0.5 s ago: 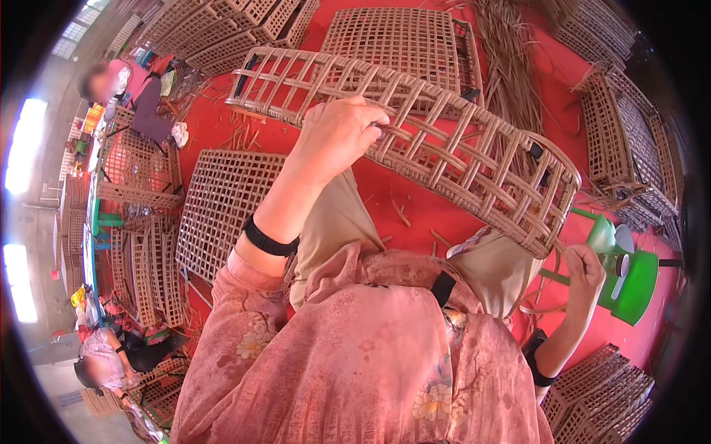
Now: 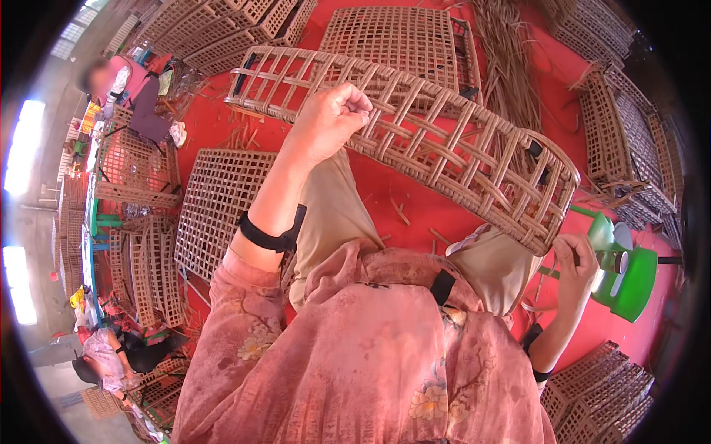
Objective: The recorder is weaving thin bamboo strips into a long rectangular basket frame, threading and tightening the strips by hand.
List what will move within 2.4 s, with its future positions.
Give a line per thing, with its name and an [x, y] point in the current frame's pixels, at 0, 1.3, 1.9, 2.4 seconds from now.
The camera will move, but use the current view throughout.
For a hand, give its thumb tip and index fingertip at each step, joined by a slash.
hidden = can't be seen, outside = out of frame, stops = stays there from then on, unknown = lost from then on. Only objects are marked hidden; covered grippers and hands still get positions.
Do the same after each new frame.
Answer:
long rectangular woven basket frame: [418, 129] [363, 117] [365, 111] [359, 105]
thin bamboo weaving strip: [458, 172] [363, 145] [353, 134] [328, 120]
left hand: [365, 117]/[366, 109] [340, 129]/[345, 123] [315, 110]/[313, 99] [293, 102]/[294, 95]
right hand: [557, 240]/[562, 241] [373, 164]/[382, 178] [377, 150]/[383, 157] [348, 127]/[356, 133]

